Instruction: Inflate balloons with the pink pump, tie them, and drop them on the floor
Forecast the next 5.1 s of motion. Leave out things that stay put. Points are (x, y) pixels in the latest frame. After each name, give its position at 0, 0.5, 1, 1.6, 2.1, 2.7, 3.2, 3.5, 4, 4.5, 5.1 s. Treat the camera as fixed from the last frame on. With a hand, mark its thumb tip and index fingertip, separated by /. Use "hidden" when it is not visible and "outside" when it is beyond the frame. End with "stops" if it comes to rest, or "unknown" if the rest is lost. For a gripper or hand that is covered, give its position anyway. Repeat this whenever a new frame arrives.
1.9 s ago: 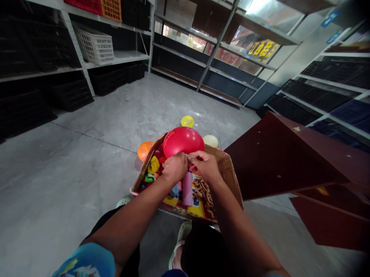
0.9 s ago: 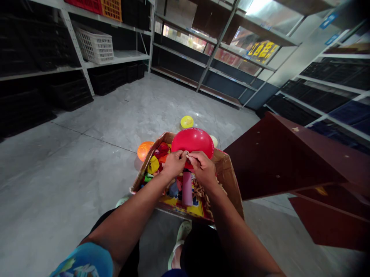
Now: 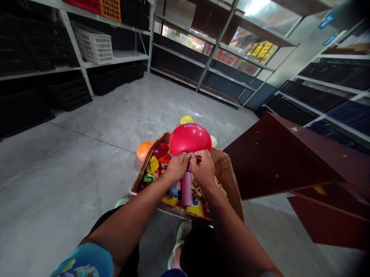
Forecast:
red Hello Kitty balloon: (190, 140) (191, 139) (190, 136) (198, 133) (186, 139) (187, 139) (202, 122) (203, 127) (203, 131) stops
pale yellow balloon: hidden hidden hidden hidden hidden hidden hidden hidden hidden (180, 166) (184, 152)
tan rubber band: (188, 157) (189, 159) (189, 162) (190, 161) (194, 160) (198, 162) hidden hidden hidden hidden hidden
left hand: (190, 154)/(190, 162) (187, 155)/(186, 162) (188, 156)/(188, 162) (190, 156)/(188, 163) (194, 164)/(189, 171) (195, 171)/(188, 173) (191, 164)/(193, 165) (180, 150)/(180, 146) (172, 146)/(171, 142) (174, 150)/(174, 146) (189, 159)/(189, 158)
right hand: (193, 155)/(193, 156) (191, 158)/(190, 156) (191, 160)/(190, 155) (194, 160)/(193, 161) (197, 157)/(196, 158) (196, 161)/(197, 162) (205, 149)/(204, 147) unknown

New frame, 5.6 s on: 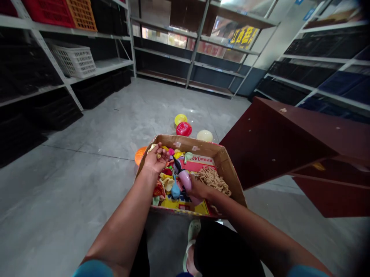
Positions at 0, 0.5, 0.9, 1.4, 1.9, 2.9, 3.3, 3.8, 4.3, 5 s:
pink hand pump: (190, 191) (195, 196) (194, 193) (191, 189) (189, 189) (197, 193) (185, 184) (199, 193) (183, 183) (184, 182)
pale yellow balloon: (154, 148) (153, 149) (155, 149) (157, 153) (155, 156) (140, 142) (144, 132) (121, 128) (135, 129) (134, 127)
left hand: (160, 146)/(160, 144) (161, 146)/(159, 143) (168, 148)/(166, 144) (166, 144)/(169, 148) (166, 144)/(164, 154) (164, 152)/(162, 146) (166, 151)/(160, 150) (151, 145)/(144, 145) (161, 149)/(155, 148) (163, 149)/(158, 149)

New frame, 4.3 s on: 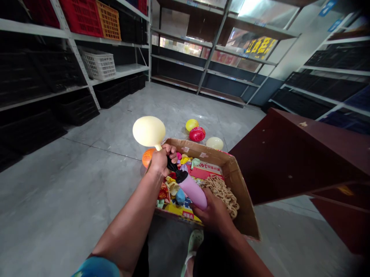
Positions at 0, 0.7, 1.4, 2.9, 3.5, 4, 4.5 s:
pink hand pump: (191, 189) (192, 188) (203, 198) (200, 191) (193, 189) (206, 198) (192, 188)
pale yellow balloon: (149, 132) (149, 130) (138, 128) (128, 125) (153, 131) (126, 128) (148, 128)
left hand: (172, 152)/(166, 152) (174, 153)/(169, 153) (168, 148)/(161, 149) (163, 146)/(156, 148) (177, 154)/(172, 156) (163, 148)/(157, 148) (174, 152)/(168, 153)
right hand: (194, 205)/(196, 194) (195, 204)/(198, 194) (207, 212)/(208, 203) (205, 204)/(204, 193) (195, 204)/(197, 196) (211, 212)/(209, 201) (195, 202)/(197, 194)

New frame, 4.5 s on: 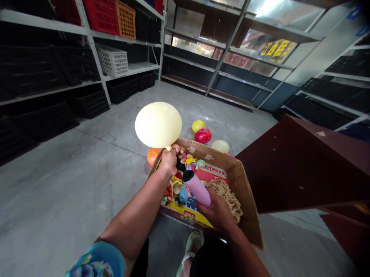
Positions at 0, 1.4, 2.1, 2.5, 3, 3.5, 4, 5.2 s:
pink hand pump: (197, 188) (209, 199) (209, 198) (197, 187) (209, 200) (198, 188) (211, 201) (199, 190)
pale yellow balloon: (158, 125) (141, 127) (141, 124) (155, 126) (136, 125) (162, 124) (146, 125) (163, 122)
left hand: (182, 150)/(176, 151) (175, 148)/(169, 148) (174, 148)/(168, 147) (182, 150)/(176, 152) (173, 147)/(167, 147) (182, 154)/(177, 153) (176, 151)/(171, 150) (184, 155)/(180, 154)
right hand: (198, 202)/(201, 195) (212, 212)/(213, 203) (212, 211)/(211, 202) (200, 202)/(202, 195) (211, 212)/(212, 205) (200, 203)/(202, 195) (214, 213)/(213, 205) (200, 204)/(203, 196)

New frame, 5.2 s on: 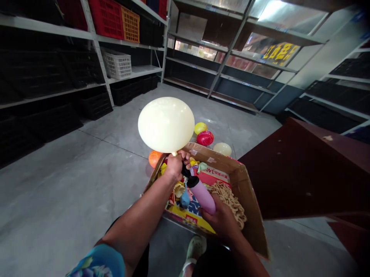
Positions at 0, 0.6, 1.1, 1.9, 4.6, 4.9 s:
pink hand pump: (201, 194) (208, 201) (213, 206) (202, 197) (202, 208) (202, 208)
pale yellow balloon: (166, 125) (149, 127) (147, 123) (155, 120) (227, 159) (237, 156)
left hand: (187, 158)/(182, 157) (182, 154)/(177, 154) (180, 152)/(174, 152) (181, 155)/(176, 153) (203, 187)/(198, 186) (209, 183)/(204, 186)
right hand: (203, 209)/(205, 201) (211, 214)/(212, 208) (214, 220)/(214, 211) (204, 212)/(206, 204) unknown

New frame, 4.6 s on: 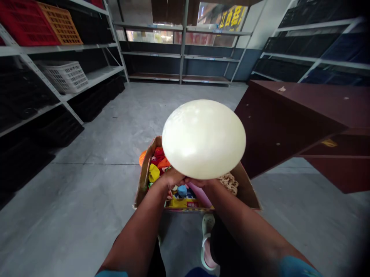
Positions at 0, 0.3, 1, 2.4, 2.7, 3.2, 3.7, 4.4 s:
pale yellow balloon: (203, 139) (210, 133) (206, 128) (179, 139) (192, 143) (186, 145) (184, 148) (205, 154)
tan rubber band: hidden hidden hidden (192, 160) (191, 162) (190, 164) (188, 167) (188, 173)
left hand: (190, 173)/(186, 174) (193, 168)/(190, 173) (188, 157)/(186, 162) (179, 153)/(179, 156) (186, 157)/(188, 161) (192, 165)/(191, 172) (180, 159)/(181, 165) (189, 162)/(186, 162)

